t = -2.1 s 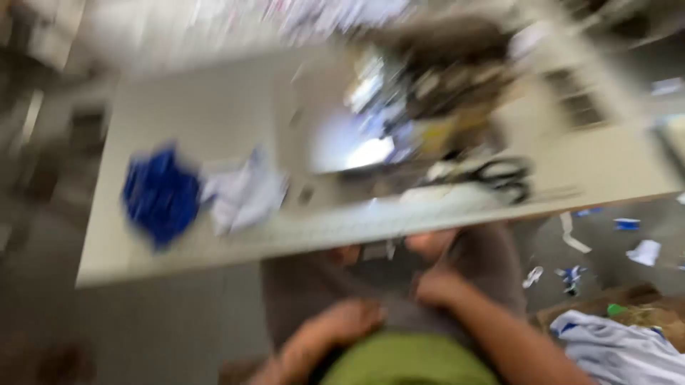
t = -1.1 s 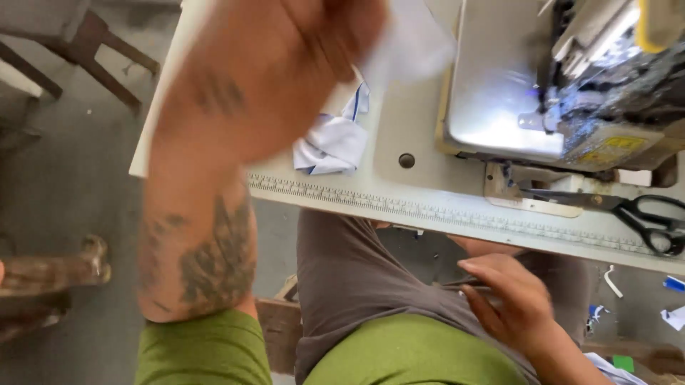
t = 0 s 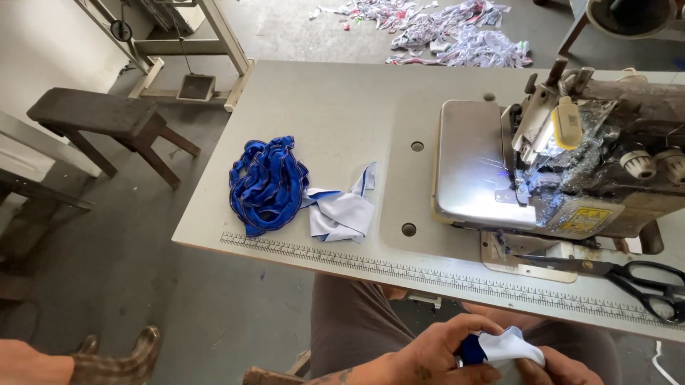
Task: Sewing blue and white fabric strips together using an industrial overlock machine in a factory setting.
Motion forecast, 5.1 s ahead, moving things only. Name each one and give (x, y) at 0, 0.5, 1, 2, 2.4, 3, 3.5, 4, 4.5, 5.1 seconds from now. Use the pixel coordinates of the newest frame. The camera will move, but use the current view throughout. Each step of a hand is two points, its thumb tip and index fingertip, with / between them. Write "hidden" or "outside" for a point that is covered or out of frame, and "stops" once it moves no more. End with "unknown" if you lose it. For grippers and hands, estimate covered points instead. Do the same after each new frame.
blue and white fabric band: (503, 348) (500, 359) (479, 384) (514, 359) (521, 355) (519, 369) (527, 376) (521, 380) (507, 364) (504, 366)
left hand: (492, 371)/(500, 331) (464, 360)/(479, 315) (489, 361)/(481, 382) (515, 373)/(489, 359) (527, 382)/(492, 361) (545, 378)/(508, 365) (540, 357)/(525, 373) (534, 356)/(522, 365) (518, 339)/(508, 346) (522, 341)/(517, 354)

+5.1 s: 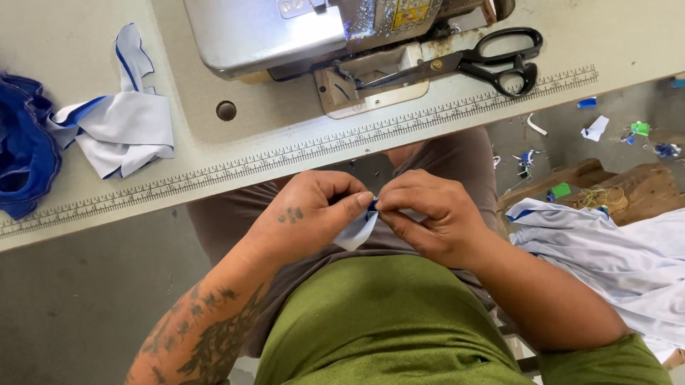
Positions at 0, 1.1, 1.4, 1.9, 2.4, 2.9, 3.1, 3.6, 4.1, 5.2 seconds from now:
blue and white fabric band: (359, 227) (344, 207) (349, 209) (369, 221) (371, 206) (363, 188) (366, 184) (372, 170) (313, 133) (284, 29)
left hand: (369, 194)/(370, 207) (306, 201)/(299, 201) (316, 222)/(310, 215) (299, 214)/(321, 223) (313, 239)/(304, 196) (306, 196)/(277, 201) (303, 181)/(292, 148) (311, 156)/(301, 166) (250, 73)/(242, 87) outside
right hand: (382, 210)/(377, 212) (364, 247)/(378, 180) (377, 222)/(388, 226) (411, 210)/(418, 208) (430, 197)/(432, 196) (439, 184)/(446, 184) (439, 176)/(442, 178) (448, 162)/(454, 167) (384, 150)/(386, 154) (336, 83)/(338, 107)

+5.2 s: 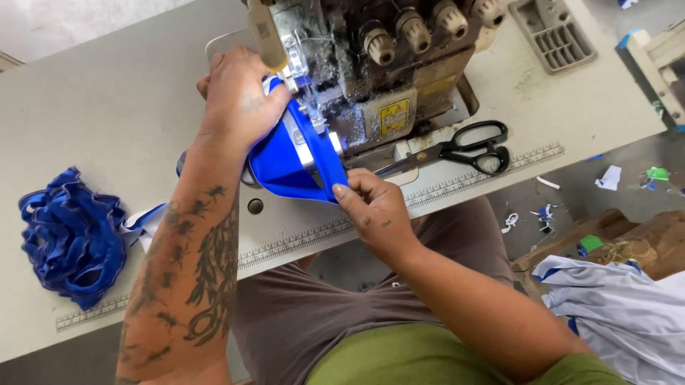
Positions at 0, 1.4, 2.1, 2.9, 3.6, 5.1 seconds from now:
blue and white fabric band: (298, 152) (298, 141) stops
left hand: (283, 86)/(283, 68) (268, 62)/(251, 36) stops
right hand: (338, 188)/(341, 204) (336, 189)/(331, 194) (339, 189)/(333, 194) stops

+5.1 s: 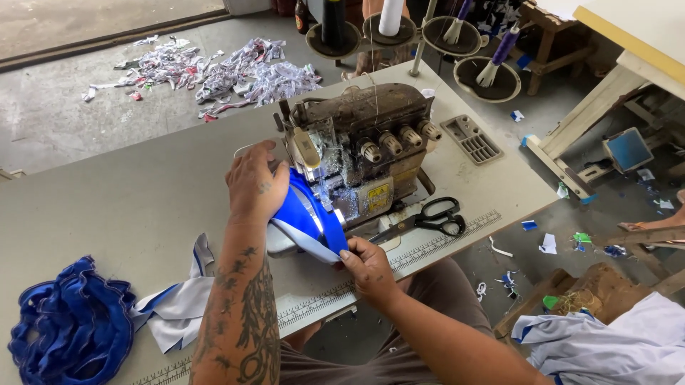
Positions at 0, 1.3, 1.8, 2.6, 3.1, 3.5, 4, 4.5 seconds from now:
blue and white fabric band: (308, 219) (316, 241) (316, 241) (316, 245) (317, 243) (317, 246) (317, 246) (310, 240)
left hand: (283, 164)/(273, 147) (323, 299)/(318, 297) (332, 306)/(319, 305) (329, 304)/(315, 306) (327, 302)/(322, 297) (327, 301)/(320, 300) (329, 298)/(310, 304) (297, 279)/(299, 276)
right hand: (343, 250)/(339, 259) (349, 249)/(348, 258) (345, 250)/(345, 259) (355, 250)/(345, 269) stops

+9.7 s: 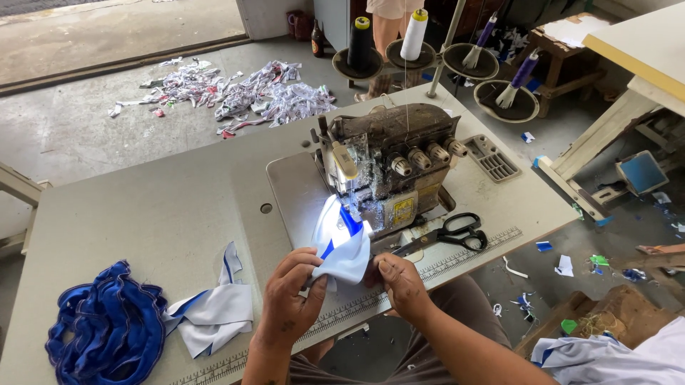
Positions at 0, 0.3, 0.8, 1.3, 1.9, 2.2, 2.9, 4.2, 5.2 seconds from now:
blue and white fabric band: (341, 243) (342, 242) (342, 242) (341, 243) (343, 242) (342, 242) (342, 247) (357, 262) (370, 266)
left hand: (323, 276)/(322, 278) (324, 276)/(322, 277) (324, 276)/(323, 278) (323, 276)/(322, 279) (323, 276)/(322, 279) (324, 276)/(321, 279) (338, 294)/(329, 298) (371, 323)/(367, 317) (387, 317)/(381, 335)
right hand: (380, 262)/(369, 277) (380, 263)/(368, 275) (380, 263)/(368, 276) (380, 262)/(368, 275) (380, 262)/(369, 275) (380, 263)/(371, 277) (381, 262)/(372, 276) (392, 268)/(369, 270) (415, 326)/(399, 276)

